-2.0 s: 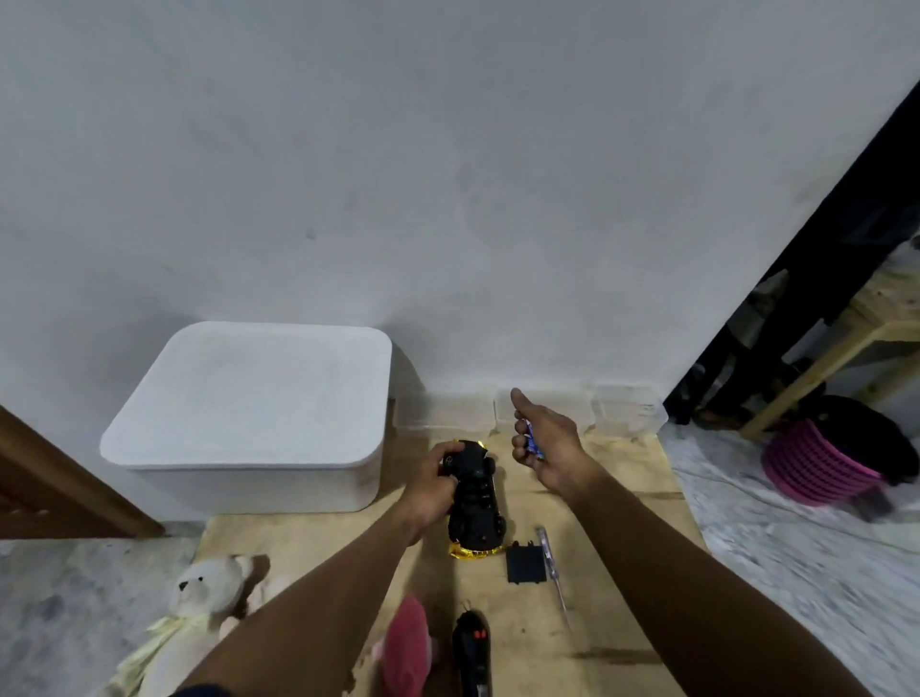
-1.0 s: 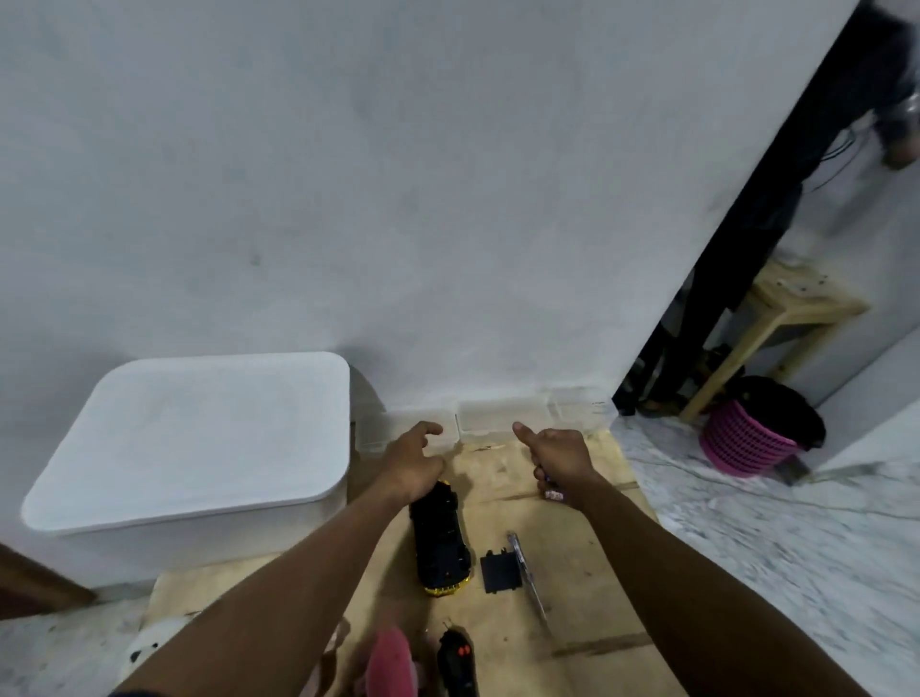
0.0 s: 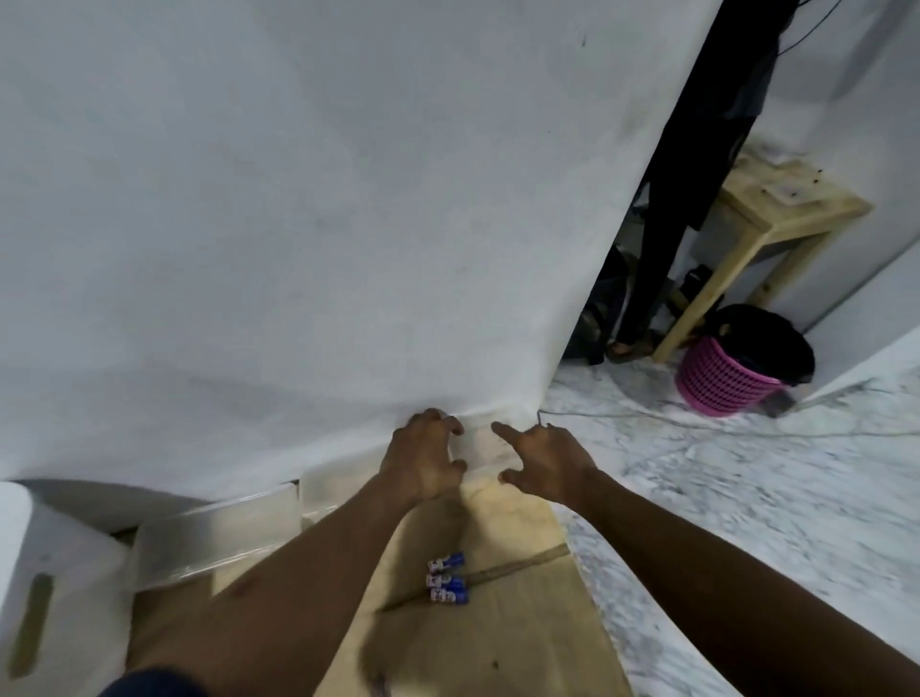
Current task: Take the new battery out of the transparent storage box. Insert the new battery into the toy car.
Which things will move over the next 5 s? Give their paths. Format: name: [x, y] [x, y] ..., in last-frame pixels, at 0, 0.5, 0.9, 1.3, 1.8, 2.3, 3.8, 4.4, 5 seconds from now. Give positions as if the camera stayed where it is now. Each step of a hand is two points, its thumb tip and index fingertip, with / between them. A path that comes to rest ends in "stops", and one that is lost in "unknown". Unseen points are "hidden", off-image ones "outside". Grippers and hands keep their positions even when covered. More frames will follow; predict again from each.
black and yellow toy car: outside outside outside outside outside outside outside outside [255, 667]
blue and white battery: [448, 595] [448, 595] [448, 595] [448, 595] [448, 595] [448, 595] [436, 618] [422, 637] [408, 655]
small transparent lidded storage box: [489, 447] [488, 444] [485, 443] [494, 449] [494, 442] [492, 452] [476, 468] stops
left hand: [465, 465]/[461, 431] [471, 476]/[460, 430] [471, 478]/[460, 433] [473, 436]/[473, 412] [463, 420]/[474, 409] [466, 469]/[469, 449] [202, 675]/[203, 643] [239, 678]/[245, 671] [211, 638]/[219, 633]
right hand: [498, 469]/[494, 417] [497, 456]/[494, 416] [495, 465]/[494, 433] [491, 443]/[497, 422] [467, 453]/[471, 448] [513, 451]/[504, 427] [443, 648]/[419, 586] [434, 599]/[427, 577] [436, 565]/[434, 585]

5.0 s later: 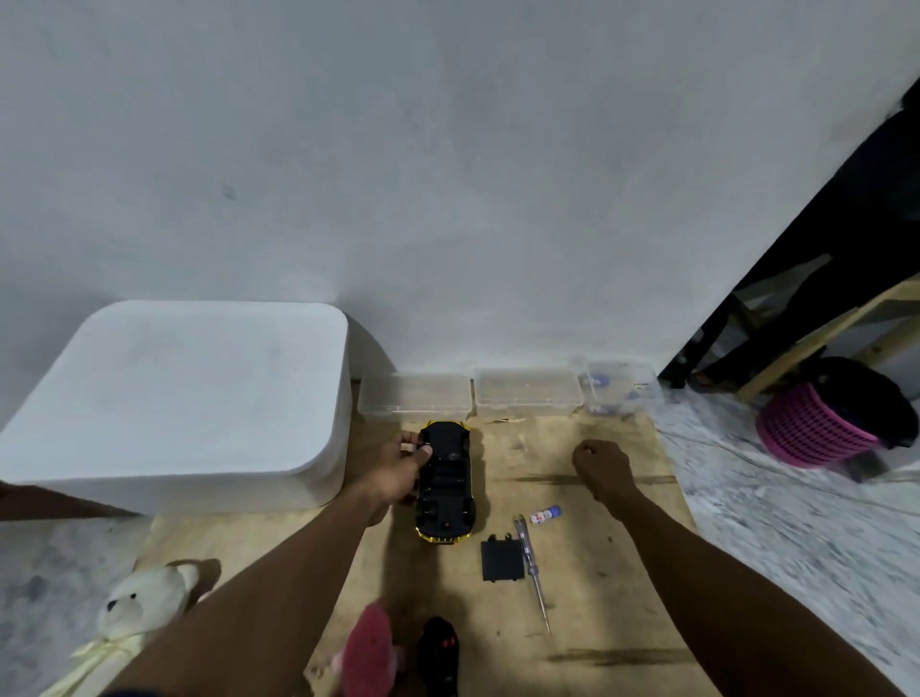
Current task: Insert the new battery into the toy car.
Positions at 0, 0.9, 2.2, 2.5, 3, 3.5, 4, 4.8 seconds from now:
black and yellow toy car: [444, 481] [434, 478] [467, 429] [467, 422] [467, 421] [451, 438] [449, 438] [437, 448]
blue and white battery: hidden hidden [460, 411] [458, 408] [460, 399] [441, 418] [442, 421] [430, 427]
blue and white battery: hidden [562, 468] [502, 413] [505, 403] [492, 427] [471, 424] [469, 406] [456, 420]
blue and white battery: [545, 514] hidden [505, 411] [508, 401] [519, 381] [489, 415] [500, 401] [471, 422]
left hand: [428, 447]/[427, 450] [415, 444]/[415, 440] [444, 394]/[442, 375] [440, 389]/[440, 368] [433, 390]/[432, 378] [423, 411]/[427, 408] [420, 410]/[420, 403] [411, 412]/[413, 408]
right hand: [578, 454]/[572, 470] [548, 462]/[545, 470] [478, 394]/[488, 400] [471, 392]/[482, 402] [485, 392]/[493, 394] [448, 430]/[458, 422] [462, 400]/[471, 400] [439, 432]/[429, 419]

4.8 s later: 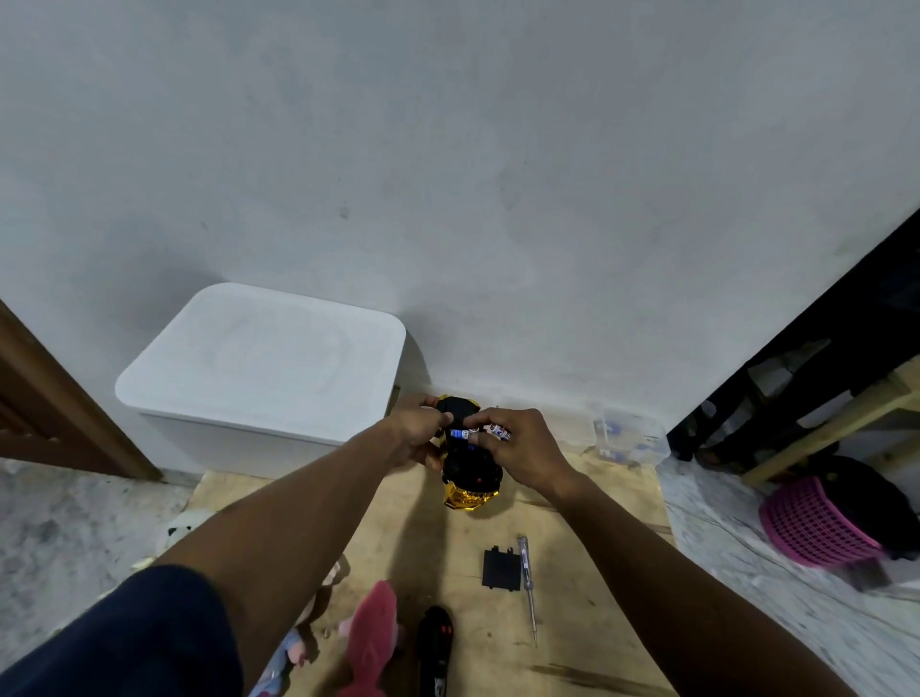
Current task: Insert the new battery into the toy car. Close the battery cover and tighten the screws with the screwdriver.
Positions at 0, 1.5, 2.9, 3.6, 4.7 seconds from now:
black and yellow toy car: [464, 453] [475, 428] [482, 416] [466, 439] [495, 376]
blue and white battery: [461, 433] [473, 411] [483, 400] [467, 425] hidden
blue and white battery: [486, 430] [477, 420] [484, 411] [466, 434] hidden
blue and white battery: [500, 433] [492, 398] [485, 420] [467, 444] hidden
black battery cover: [502, 569] [502, 569] [502, 569] [500, 569] [504, 368]
left hand: [448, 416]/[449, 414] [453, 395]/[454, 389] [473, 409]/[463, 387] [452, 429]/[449, 404] [480, 349]/[483, 331]
right hand: [473, 435]/[466, 422] [485, 401]/[488, 389] [494, 415]/[498, 405] [505, 571]/[499, 539] [516, 361]/[509, 353]

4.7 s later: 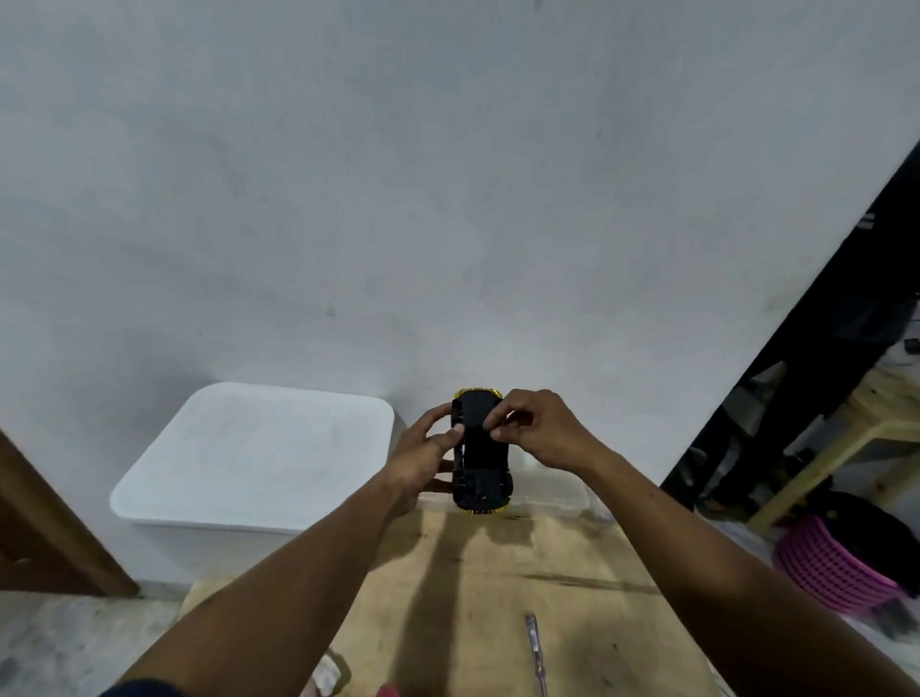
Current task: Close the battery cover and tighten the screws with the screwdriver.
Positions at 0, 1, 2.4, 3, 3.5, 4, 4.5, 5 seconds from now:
black and yellow toy car: [480, 450] [486, 448] [478, 452] [477, 450] [472, 456] [470, 454] [467, 460] [462, 464]
black battery cover: [486, 444] [489, 444] [479, 450] [477, 447] [471, 452] [469, 451] [471, 457] [468, 462]
left hand: [463, 425]/[465, 408] [473, 426]/[465, 404] [473, 439]/[460, 410] [472, 440]/[459, 410] [468, 443]/[458, 414] [466, 441]/[456, 412] [462, 446]/[451, 416] [452, 447]/[470, 419]
right hand: [498, 434]/[491, 428] [497, 423]/[492, 415] [491, 431]/[485, 430] [491, 429]/[487, 429] [483, 437]/[481, 430] [484, 432]/[480, 428] [511, 432]/[513, 419] [521, 657]/[538, 617]

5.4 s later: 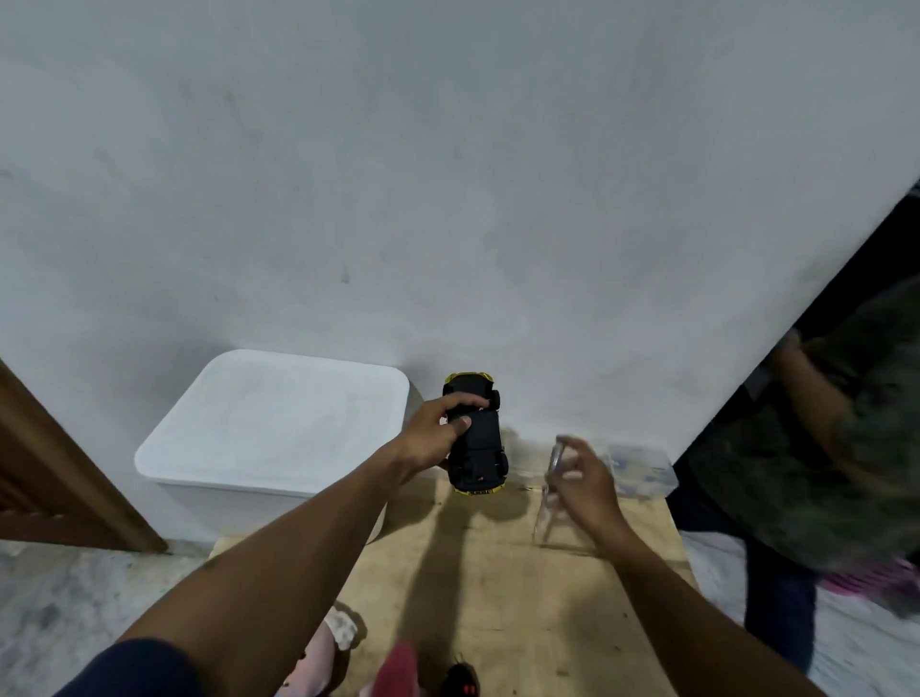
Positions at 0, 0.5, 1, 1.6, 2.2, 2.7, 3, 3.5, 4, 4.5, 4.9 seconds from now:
clear-handled screwdriver: [549, 489] [522, 359] [520, 359] [510, 368] [501, 371] [497, 374] [488, 371] [485, 362] stops
left hand: [462, 418]/[488, 405] [467, 409]/[494, 398] [470, 408]/[494, 395] [470, 409]/[491, 397] [469, 405]/[487, 393] [461, 411]/[478, 399] [462, 410]/[479, 397] [460, 406]/[476, 394] [455, 404]/[472, 392] stops
right hand: [553, 480]/[553, 441] [525, 361]/[546, 307] [521, 361]/[538, 307] [516, 367]/[526, 317] [513, 376]/[514, 331] [507, 374]/[510, 336] [505, 370]/[500, 332] [487, 366]/[485, 335] [494, 368]/[493, 325] stops

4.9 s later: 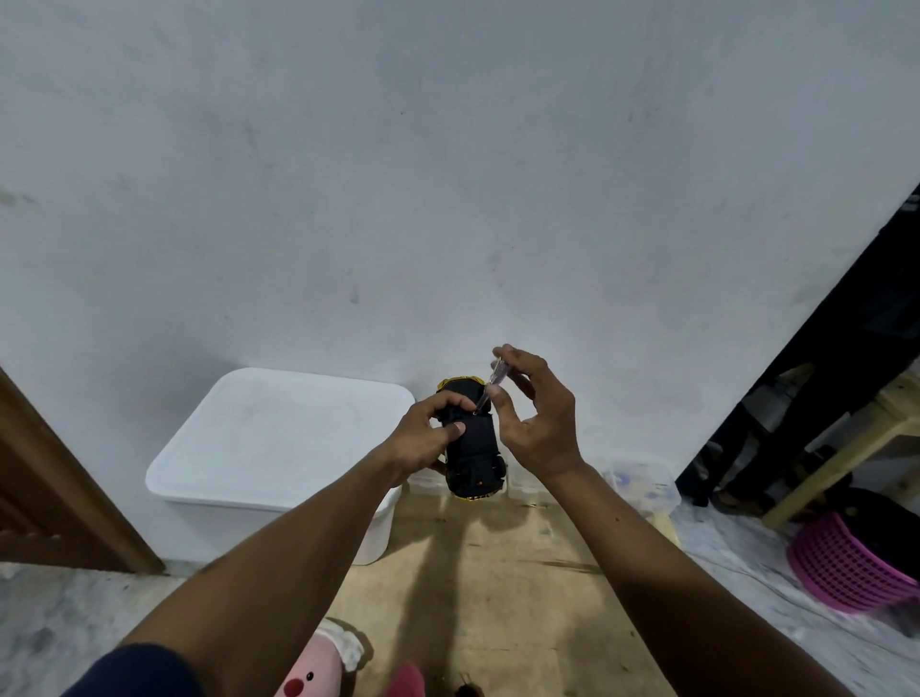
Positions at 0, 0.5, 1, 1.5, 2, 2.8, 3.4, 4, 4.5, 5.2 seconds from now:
right hand: [500, 385]/[505, 350] [497, 383]/[501, 350] [496, 388]/[509, 348] [504, 384]/[508, 343] [511, 373]/[509, 327] [496, 382]/[496, 347] [496, 380]/[495, 340] [507, 366]/[506, 325] [506, 370]/[504, 330] [514, 389]/[523, 358]

